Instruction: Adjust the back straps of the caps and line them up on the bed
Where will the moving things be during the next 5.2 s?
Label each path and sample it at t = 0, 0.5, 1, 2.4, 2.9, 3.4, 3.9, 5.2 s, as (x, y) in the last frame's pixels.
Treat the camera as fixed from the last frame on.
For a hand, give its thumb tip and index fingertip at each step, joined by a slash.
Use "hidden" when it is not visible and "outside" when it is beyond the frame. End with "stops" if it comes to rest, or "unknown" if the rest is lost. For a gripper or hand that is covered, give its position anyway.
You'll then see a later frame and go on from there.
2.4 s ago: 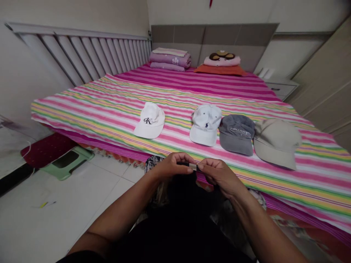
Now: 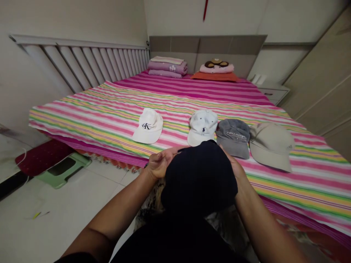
navy baseball cap: (200, 179) (196, 169) (179, 169) (173, 142) (174, 120) (175, 124) (179, 122) (179, 122)
white CK baseball cap: (149, 126) (149, 126) (149, 126) (149, 126) (146, 124) (141, 122) (161, 128) (193, 186)
left hand: (163, 151)/(185, 150) (159, 147)/(171, 142) unknown
right hand: (216, 145)/(211, 148) (218, 140)/(212, 145) (218, 159)/(201, 163) (183, 158)/(179, 150) (177, 129)/(178, 130) (179, 135)/(179, 137) (179, 142)/(174, 140) (224, 174)/(216, 170)

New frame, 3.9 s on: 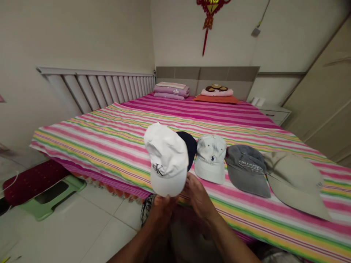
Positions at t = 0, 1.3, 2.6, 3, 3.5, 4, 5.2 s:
white CK baseball cap: (167, 159) outside outside outside outside outside outside
left hand: (170, 194)/(168, 186) (170, 202)/(179, 202) (201, 219)/(200, 214) (206, 217)/(203, 213) (208, 221)/(204, 216) (208, 224)/(203, 218) (213, 229)/(209, 218)
right hand: (188, 179)/(181, 174) (255, 237)/(239, 224) outside (255, 232)/(247, 241) (241, 228)/(241, 234) (234, 230)/(237, 239) (231, 239)/(230, 247)

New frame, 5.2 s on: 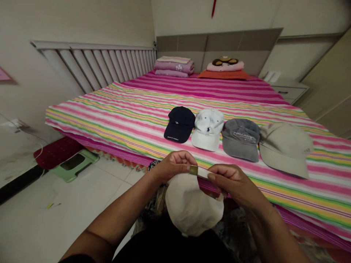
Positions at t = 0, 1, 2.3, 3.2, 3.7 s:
left hand: (194, 168)/(193, 165) (195, 176)/(195, 167) (196, 175)/(198, 165) (196, 176)/(198, 168) (193, 169)/(196, 167)
right hand: (206, 174)/(207, 182) (206, 172)/(207, 180) (203, 171)/(207, 176) (202, 173)/(204, 178) (199, 172)/(203, 176)

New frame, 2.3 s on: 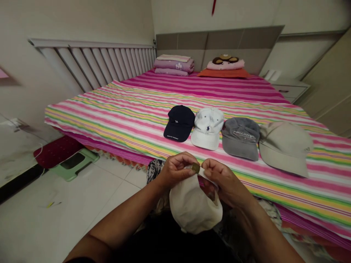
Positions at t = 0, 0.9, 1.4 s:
left hand: (196, 174)/(197, 164) (195, 175)/(197, 167) (192, 167)/(195, 165)

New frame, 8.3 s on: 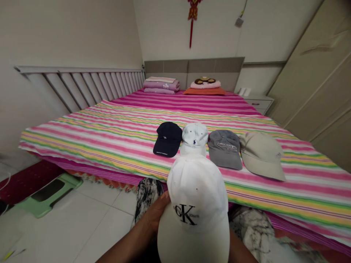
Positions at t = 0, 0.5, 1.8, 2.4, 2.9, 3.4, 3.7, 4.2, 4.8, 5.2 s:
white CK baseball cap: (194, 208) (179, 199) (138, 135) (142, 137) stops
left hand: (176, 196)/(184, 191) (162, 189)/(168, 183) (125, 153)/(126, 144) (129, 147)/(129, 142) (132, 150)/(128, 149) (144, 151)/(143, 149) (148, 153)/(147, 152) (160, 154)/(159, 153) (146, 152)/(145, 153) (147, 152)/(146, 153)

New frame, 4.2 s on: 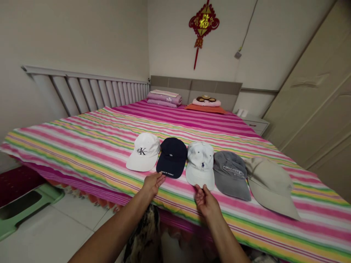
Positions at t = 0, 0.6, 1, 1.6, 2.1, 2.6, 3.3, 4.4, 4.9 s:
left hand: (161, 173)/(160, 172) (145, 169)/(145, 170) (146, 170)/(146, 170) (146, 171)/(147, 172) (149, 176)/(149, 175) outside (166, 216)/(165, 198) (141, 173)/(143, 172) (149, 183)/(147, 178)
right hand: (201, 185)/(202, 187) (205, 191)/(206, 191) (205, 192)/(205, 191) (232, 194)/(232, 197) (232, 194)/(232, 199) outside (271, 260)/(281, 243) (206, 256)/(199, 247) (197, 254)/(193, 252)

